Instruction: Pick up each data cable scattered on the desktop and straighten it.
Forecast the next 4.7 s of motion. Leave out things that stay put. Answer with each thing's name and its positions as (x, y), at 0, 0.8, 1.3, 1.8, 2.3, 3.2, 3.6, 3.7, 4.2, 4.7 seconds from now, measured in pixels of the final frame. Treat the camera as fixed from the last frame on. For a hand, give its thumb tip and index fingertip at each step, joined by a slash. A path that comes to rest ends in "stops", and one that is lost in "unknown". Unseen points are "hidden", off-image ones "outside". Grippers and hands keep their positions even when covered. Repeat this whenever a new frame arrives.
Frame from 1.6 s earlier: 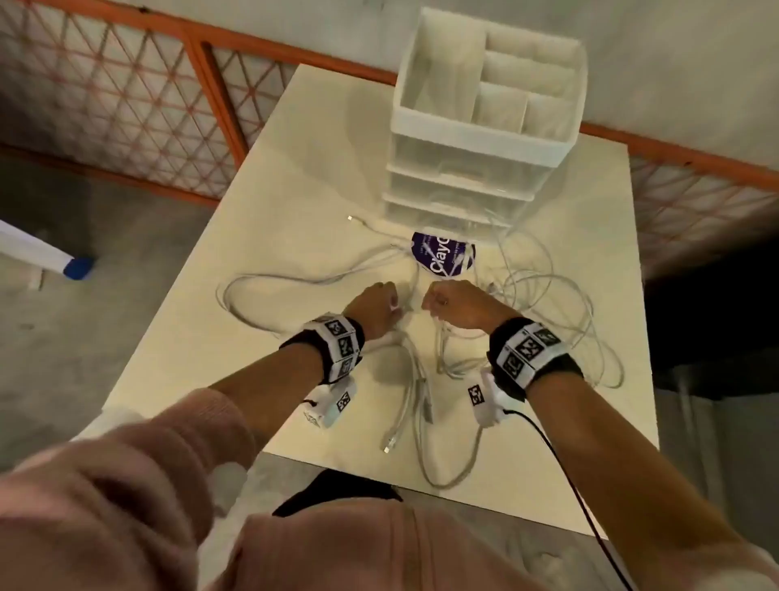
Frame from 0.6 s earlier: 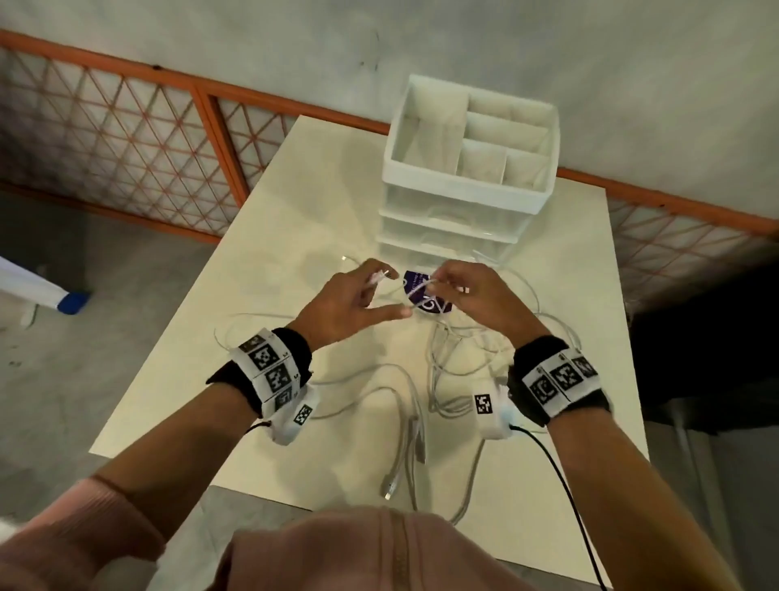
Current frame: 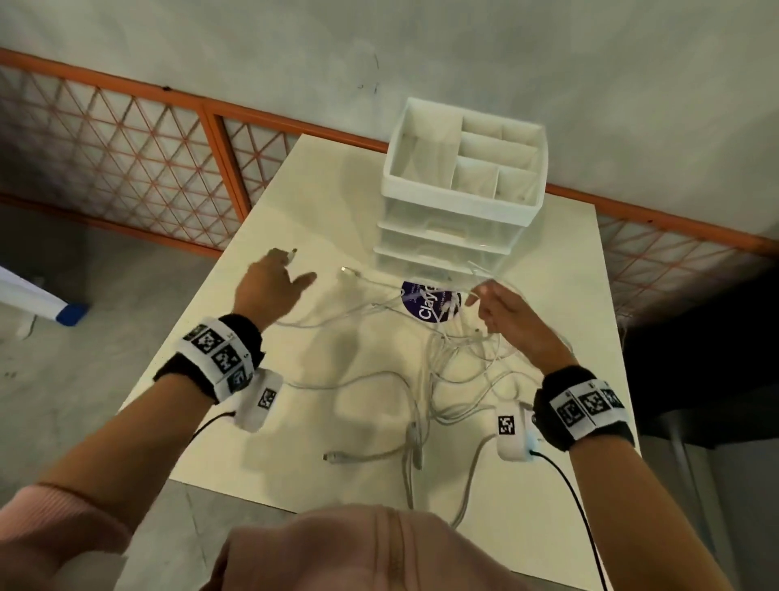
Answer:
bunch of white data cables: (428, 344) (425, 348) (430, 362) (423, 356) (426, 369) (443, 330) (437, 336) (438, 334) (431, 327) (390, 320)
left hand: (313, 270)/(295, 264) (315, 263)/(303, 283) (377, 317)/(359, 308) (405, 290)/(392, 309) (380, 233)/(377, 267) (314, 292)/(295, 277) (386, 264)/(384, 275) (347, 234)/(344, 250) (275, 279)/(274, 295) (266, 293)/(253, 310)
right hand: (479, 289)/(467, 308) (462, 280)/(461, 297) (428, 423)/(420, 415) (396, 313)/(405, 313) (363, 361)/(362, 355) (489, 251)/(483, 283) (418, 243)/(420, 273) (431, 273)/(446, 288) (460, 192)/(449, 212) (421, 331)/(424, 317)

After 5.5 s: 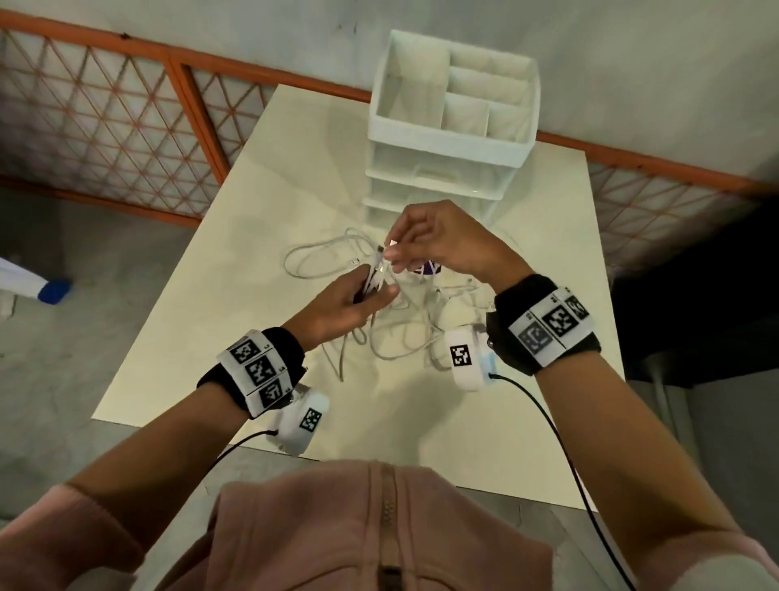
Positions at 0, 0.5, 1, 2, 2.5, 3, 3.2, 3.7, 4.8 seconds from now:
bunch of white data cables: (387, 305) (371, 284) (407, 266) (409, 256) (410, 219) (414, 267) (418, 263) (410, 232) (386, 310)
left hand: (396, 285)/(378, 296) (356, 166)/(355, 205) (385, 268)/(369, 261) (385, 206)/(383, 202) (260, 144)/(257, 174) (407, 234)/(394, 196) (384, 208)/(378, 221) (316, 174)/(311, 184) (327, 288)/(321, 257)
right hand: (382, 255)/(390, 246) (350, 321)/(351, 316) (400, 238)/(419, 249) (399, 171)/(398, 209) (447, 217)/(467, 238) (398, 203)/(403, 227) (409, 213)/(410, 227) (454, 251)/(469, 259) (415, 279)/(415, 287)

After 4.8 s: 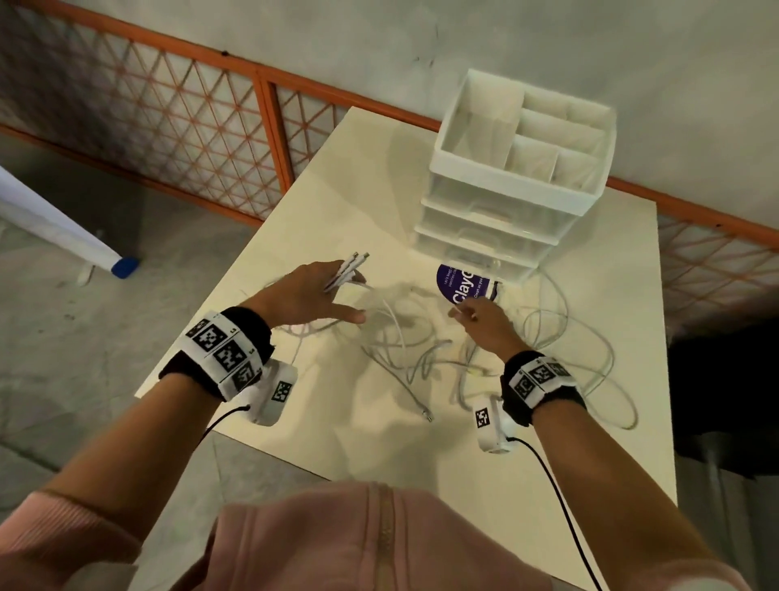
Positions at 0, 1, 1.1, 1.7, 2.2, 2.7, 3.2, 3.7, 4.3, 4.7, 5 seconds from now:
bunch of white data cables: (420, 341) (441, 327) (443, 334) (454, 343) (456, 323) (460, 315) (448, 327) (451, 335) (453, 330) (440, 345) (449, 353)
left hand: (366, 312)/(365, 280) (334, 178)/(331, 211) (367, 193)/(347, 226) (451, 260)/(441, 269) (406, 235)/(392, 247) (395, 230)/(386, 241) (348, 224)/(340, 231) (443, 264)/(439, 275) (398, 275)/(376, 292) (396, 337)/(379, 326) (409, 324)/(387, 318)
right hand: (454, 313)/(452, 321) (519, 348)/(532, 361) (527, 341)/(534, 353) (489, 308)/(489, 315) (551, 269)/(557, 281) (584, 205)/(594, 221) (537, 267)/(547, 290) (464, 226)/(457, 246) (570, 262)/(559, 276) (531, 413)/(521, 400) (521, 380)/(540, 374)

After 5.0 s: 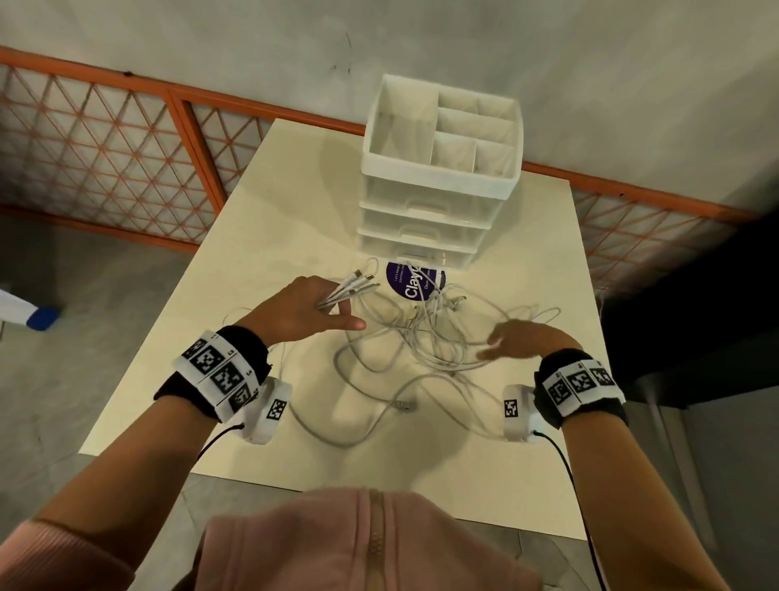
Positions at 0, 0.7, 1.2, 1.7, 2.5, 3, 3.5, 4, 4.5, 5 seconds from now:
bunch of white data cables: (408, 344) (405, 339) (422, 333) (410, 333) (428, 345) (418, 331) (405, 323) (400, 325) (401, 340) (394, 348)
left hand: (366, 322)/(343, 321) (383, 307)/(368, 308) (407, 261)/(392, 253) (359, 209)/(365, 222) (440, 257)/(439, 220) (389, 220)/(411, 254) (398, 219)/(431, 246) (294, 178)/(306, 203) (294, 205)/(291, 229) (337, 319)/(311, 308)
right hand: (479, 357)/(495, 349) (449, 307)/(463, 302) (442, 240)/(442, 235) (416, 312)/(422, 333) (451, 235)/(457, 244) (475, 215)/(471, 234) (400, 262)/(399, 283) (507, 298)/(496, 310) (517, 354)/(509, 353) (449, 348)/(456, 354)

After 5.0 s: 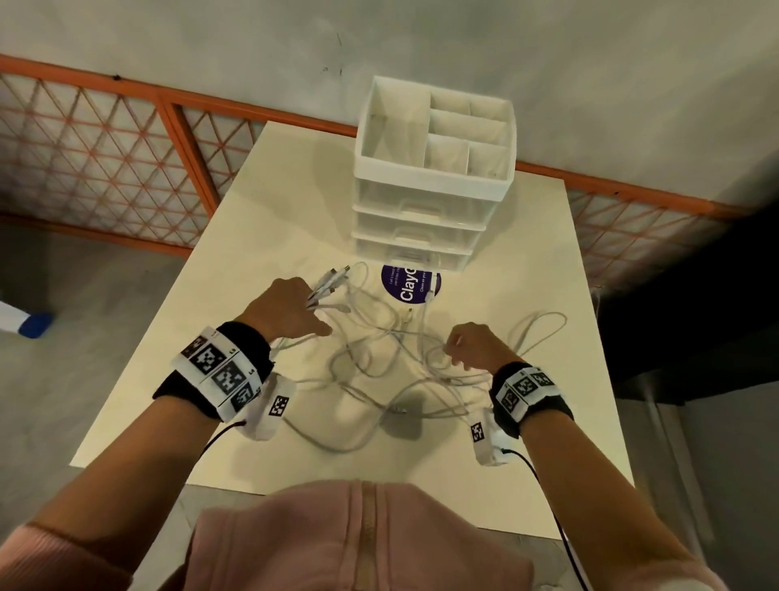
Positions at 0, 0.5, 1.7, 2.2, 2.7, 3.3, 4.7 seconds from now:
bunch of white data cables: (389, 353) (389, 352) (393, 345) (388, 345) (389, 340) (389, 339) (398, 335)
left hand: (331, 325)/(305, 314) (360, 295)/(323, 302) (405, 276)/(409, 294) (408, 284)/(419, 307) (408, 269)/(413, 302) (405, 261)/(423, 298) (412, 262)/(407, 288)
right hand: (446, 352)/(452, 358) (456, 293)/(464, 299) (426, 224)/(426, 218) (427, 230)/(425, 227) (421, 231)/(420, 229) (406, 250)/(400, 245) (411, 214)/(405, 204)

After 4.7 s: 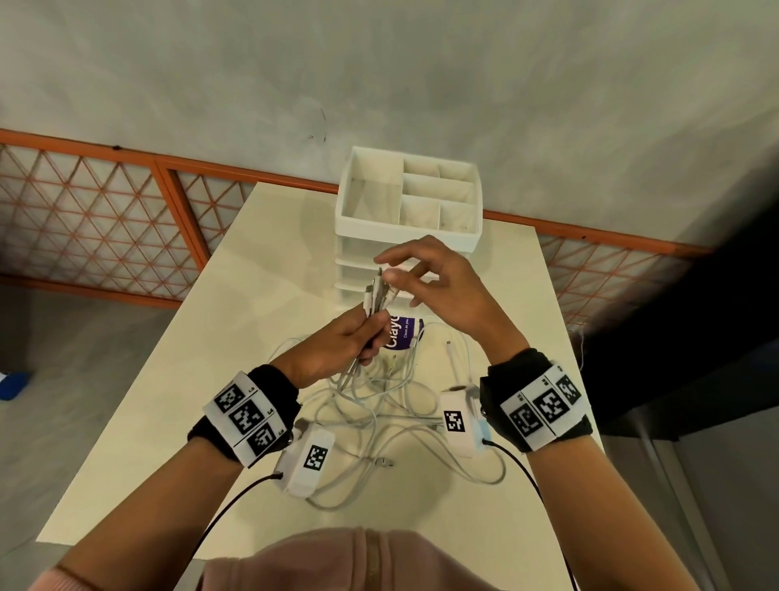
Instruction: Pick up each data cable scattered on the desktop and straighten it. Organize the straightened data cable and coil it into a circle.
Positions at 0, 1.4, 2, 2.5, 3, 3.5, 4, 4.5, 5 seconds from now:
bunch of white data cables: (377, 384) (377, 379) (369, 384) (344, 337) (391, 340) (409, 302) (413, 317) (416, 330) (413, 286)
left hand: (389, 313)/(385, 337) (380, 290)/(385, 319) (377, 297)/(375, 327) (291, 204)/(293, 245) (370, 316)/(356, 323) (326, 233)/(310, 270) (363, 277)/(355, 234) (404, 257)/(406, 276) (388, 184)/(374, 228)
right hand: (385, 270)/(379, 261) (388, 300)/(388, 295) (381, 280)/(390, 261) (363, 357)/(391, 362) (387, 298)/(403, 310) (409, 301)/(424, 308) (403, 297)/(435, 312) (395, 267)/(392, 295) (442, 275)/(440, 284)

